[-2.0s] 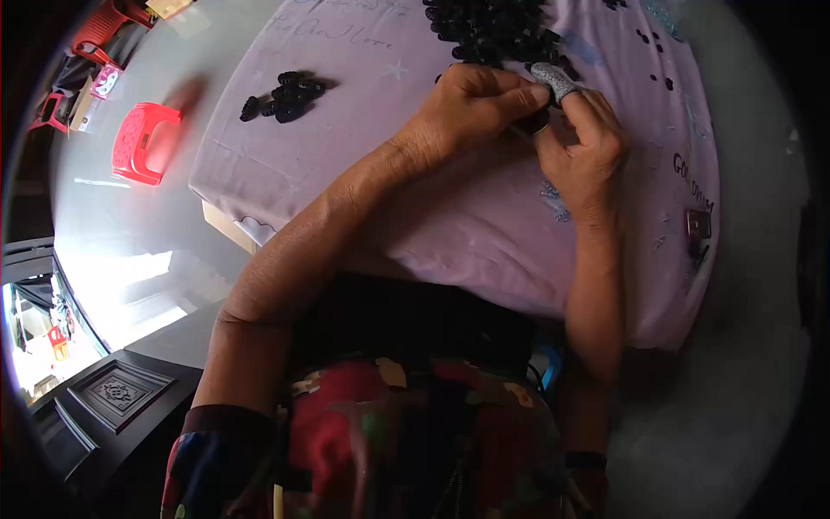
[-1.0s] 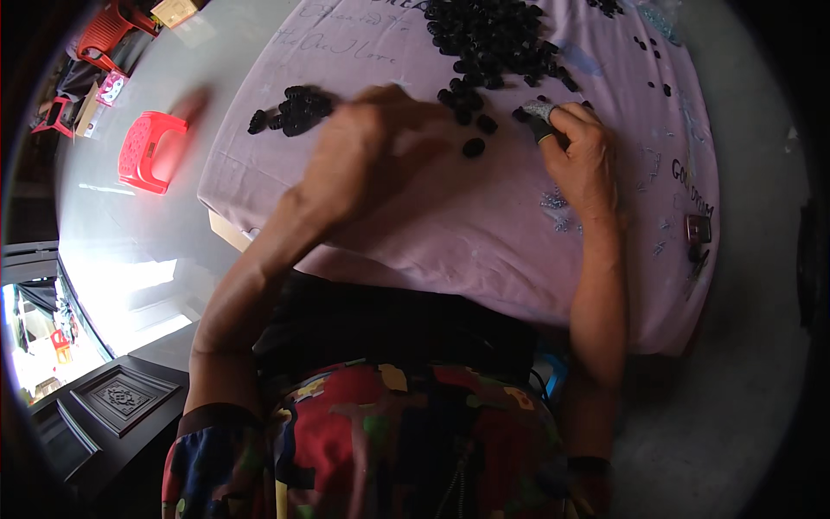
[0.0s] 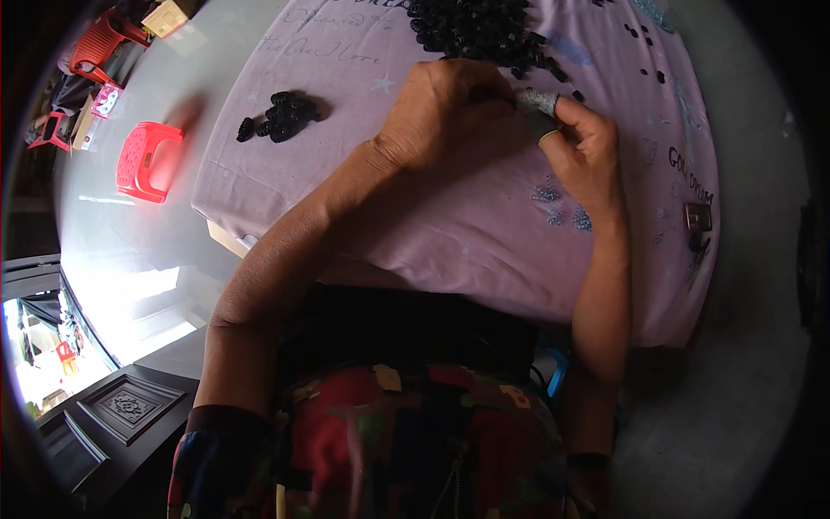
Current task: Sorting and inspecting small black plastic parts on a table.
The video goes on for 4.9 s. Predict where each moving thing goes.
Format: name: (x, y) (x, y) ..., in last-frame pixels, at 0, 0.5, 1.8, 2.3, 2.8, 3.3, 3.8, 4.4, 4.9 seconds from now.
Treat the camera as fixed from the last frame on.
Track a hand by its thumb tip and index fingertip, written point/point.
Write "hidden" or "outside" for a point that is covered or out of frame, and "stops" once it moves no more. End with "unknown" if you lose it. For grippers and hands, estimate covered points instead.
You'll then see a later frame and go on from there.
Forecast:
left hand: (496, 105)/(500, 93) (485, 87)/(483, 80) (470, 112)/(481, 94) (494, 97)/(499, 85) (544, 177)/(550, 168) (518, 116)/(524, 99) (491, 123)/(483, 102) (497, 131)/(500, 110) (497, 126)/(501, 104)
right hand: (541, 125)/(539, 119) (536, 127)/(539, 118) (543, 133)/(542, 121) (545, 133)/(543, 119) (579, 112)/(587, 121) (552, 120)/(553, 127) (544, 118)/(535, 99) stops

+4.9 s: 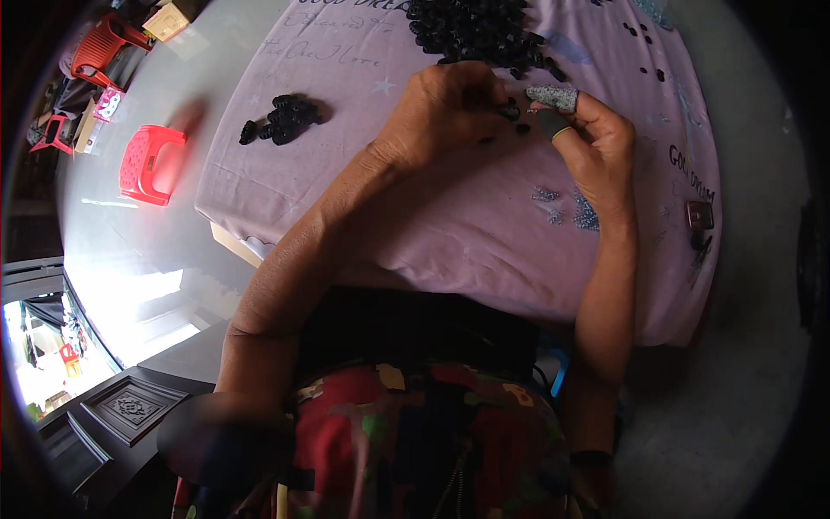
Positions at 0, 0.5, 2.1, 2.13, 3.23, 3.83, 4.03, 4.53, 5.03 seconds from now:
left hand: (498, 127)/(501, 104) (513, 129)/(519, 109) (511, 116)/(519, 104) (511, 116)/(519, 104) (506, 113)/(515, 105) (503, 117)/(509, 107) (502, 121)/(508, 105) (497, 117)/(501, 103) (501, 100)/(511, 96)
right hand: (549, 114)/(537, 96) (542, 119)/(534, 97) (545, 99)/(534, 90) (545, 102)/(534, 90) (542, 116)/(531, 98) (537, 121)/(527, 107) (537, 123)/(524, 108) (534, 120)/(523, 109) (515, 121)/(518, 90)

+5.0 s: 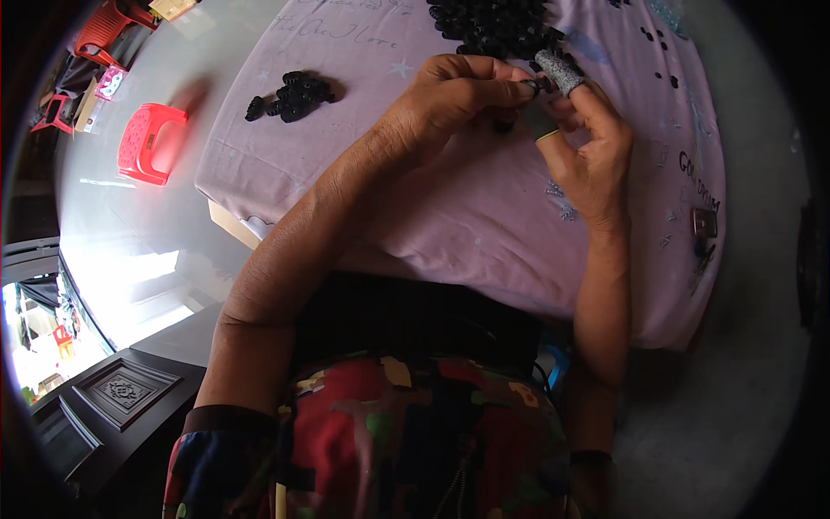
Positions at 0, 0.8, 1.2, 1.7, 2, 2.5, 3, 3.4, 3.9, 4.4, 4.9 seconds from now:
black oval plastic part: (533, 88) (542, 104) (540, 101) (538, 104) (546, 93) (415, 43) hidden hidden hidden hidden hidden
left hand: (523, 91)/(531, 88) (532, 101)/(536, 106) (527, 101)/(533, 106) (525, 100)/(529, 108) (528, 89)/(533, 99) (403, 48)/(405, 44) (389, 77)/(394, 53) (513, 89)/(525, 70) (510, 105)/(522, 88) (535, 134)/(541, 123) (549, 174)/(557, 168)
right hand: (535, 113)/(541, 82) (532, 118)/(545, 90) (536, 120)/(545, 97) (538, 117)/(547, 110) (539, 112)/(549, 94) (542, 115)/(534, 92) (563, 111)/(568, 108) (586, 112)/(591, 107) stops

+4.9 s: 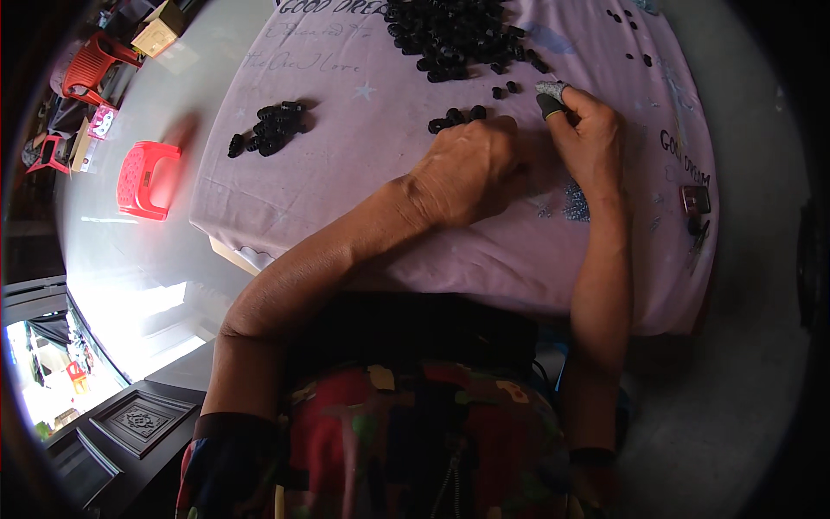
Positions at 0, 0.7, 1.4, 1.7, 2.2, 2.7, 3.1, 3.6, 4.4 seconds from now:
black oval plastic part: hidden hidden hidden (505, 102) (508, 100) (503, 91) (486, 70) (493, 82) (502, 98)
left hand: (521, 175)/(529, 167) (495, 88)/(498, 82) (489, 126)/(497, 109) (494, 109)/(504, 95) (499, 105)/(508, 93) (494, 97)/(504, 93) (476, 69)/(490, 70) (486, 82)/(498, 78) (493, 100)/(503, 99)
right hand: (554, 103)/(561, 103) (542, 112)/(533, 109) (542, 111)/(534, 104) (545, 106)/(530, 90) (536, 109)/(527, 90) (537, 97)/(532, 84) (511, 102)/(499, 89) (524, 118)/(520, 102) (535, 101)/(523, 88)

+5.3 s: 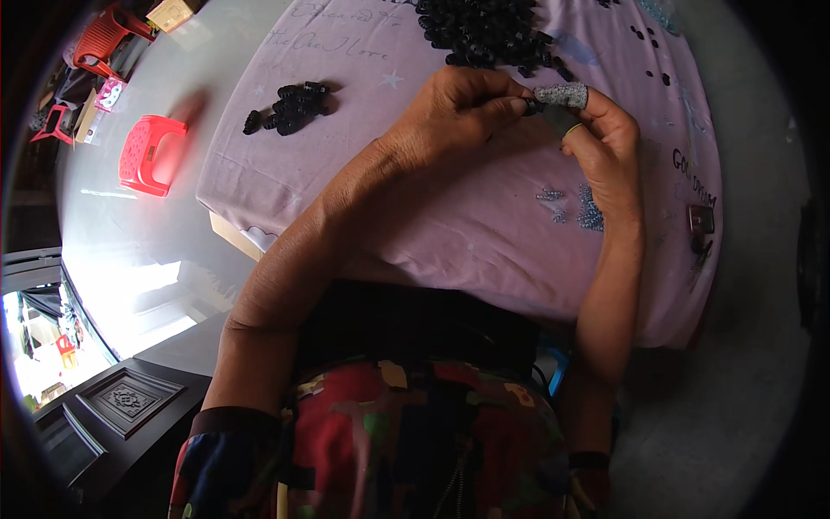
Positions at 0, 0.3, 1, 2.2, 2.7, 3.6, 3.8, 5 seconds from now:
left hand: (520, 108)/(527, 107) (521, 113)/(525, 112) (518, 114)/(525, 103) (516, 118)/(519, 108) (514, 116)/(517, 106) (519, 91)/(526, 93) (522, 94)/(528, 95) (520, 104)/(525, 112)
right hand: (558, 117)/(545, 99) (557, 120)/(542, 101) (550, 116)/(542, 101) (553, 124)/(540, 114) (548, 123)/(538, 114) (523, 113)/(537, 77) (522, 113)/(537, 84) (533, 118)/(533, 101)

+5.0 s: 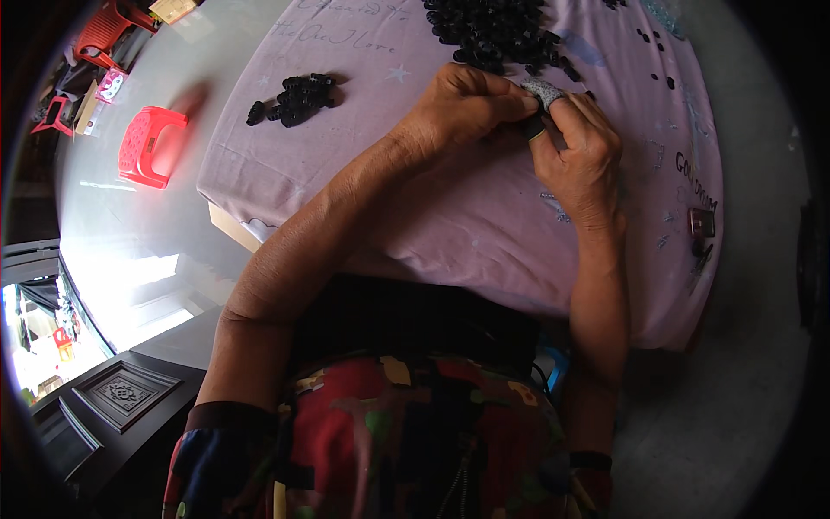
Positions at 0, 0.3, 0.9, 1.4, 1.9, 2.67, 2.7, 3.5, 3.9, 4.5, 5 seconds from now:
black oval plastic part: (539, 106) (553, 93) (359, 70) hidden hidden hidden hidden hidden hidden hidden hidden
left hand: (530, 103)/(534, 111) (540, 92)/(545, 103) (347, 78)/(356, 63) (328, 76)/(327, 57) (523, 121)/(536, 80) (509, 88)/(518, 59) (506, 84)/(520, 57) (550, 190)/(561, 179) (552, 170)/(557, 161) (534, 119)/(535, 110) (509, 119)/(515, 104)
right hand: (542, 117)/(543, 100) (541, 108)/(551, 84) (536, 120)/(538, 101) (569, 110)/(576, 104) (575, 117)/(574, 101) (570, 123)/(572, 113) (572, 122)/(573, 111) (583, 118)/(586, 112) (581, 114)/(589, 123) (570, 126)/(562, 125) (558, 128)/(558, 127)

